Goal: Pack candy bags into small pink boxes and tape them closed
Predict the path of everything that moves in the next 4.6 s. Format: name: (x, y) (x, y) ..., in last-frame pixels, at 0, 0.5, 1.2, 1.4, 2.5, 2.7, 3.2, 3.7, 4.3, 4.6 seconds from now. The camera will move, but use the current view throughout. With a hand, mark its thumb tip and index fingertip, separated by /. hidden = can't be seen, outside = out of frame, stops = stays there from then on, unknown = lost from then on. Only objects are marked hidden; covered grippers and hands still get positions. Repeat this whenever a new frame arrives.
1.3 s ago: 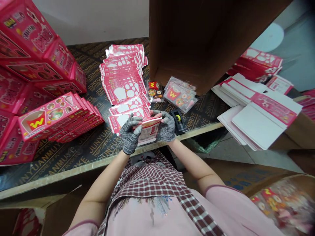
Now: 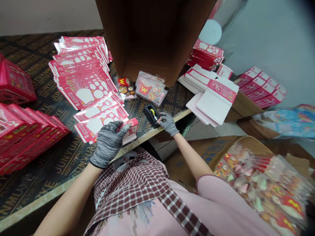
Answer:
small pink candy box: (127, 131) (127, 129) (126, 130) (127, 129) (116, 131) (117, 133) (117, 135) (118, 136) (119, 135) (121, 136)
left hand: (125, 130)/(128, 124) (121, 128)/(125, 122) (119, 132)/(124, 126) (125, 127)/(124, 126) (106, 126)/(108, 118) (102, 128)/(100, 125) (109, 135)/(106, 131) (107, 133)/(107, 133) (110, 135)/(108, 132) (114, 140)/(113, 136)
right hand: (157, 121)/(158, 121) (161, 124)/(163, 127) (132, 127)/(124, 132) (127, 133)/(130, 140) (121, 112)/(115, 107) (122, 119)/(120, 115) (123, 126)/(123, 122) (123, 122)/(123, 122) (125, 123)/(126, 123) (125, 127)/(125, 126)

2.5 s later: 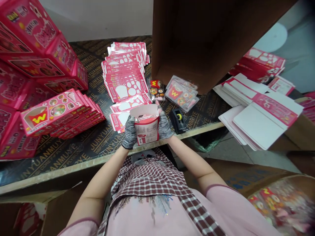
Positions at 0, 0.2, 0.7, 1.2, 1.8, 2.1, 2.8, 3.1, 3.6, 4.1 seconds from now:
small pink candy box: (146, 126) (148, 128) (148, 129) (149, 130) (150, 130) (152, 131) (153, 130) (153, 131) (149, 132) (148, 131)
left hand: (140, 119)/(140, 113) (138, 120)/(135, 118) (142, 127)/(139, 124) (141, 125)/(140, 125) (143, 128)/(142, 125) (146, 133)/(144, 129) (148, 132)/(145, 129) (151, 129)/(151, 122) (141, 130)/(143, 123) (140, 129)/(146, 123)
right hand: (155, 109)/(148, 104) (155, 116)/(153, 112) (156, 122)/(155, 119) (156, 119)/(155, 119) (158, 120)/(157, 120) (157, 124)/(156, 123) (160, 134)/(156, 128) (192, 120)/(190, 120) (184, 125)/(184, 126) (187, 131)/(188, 134)

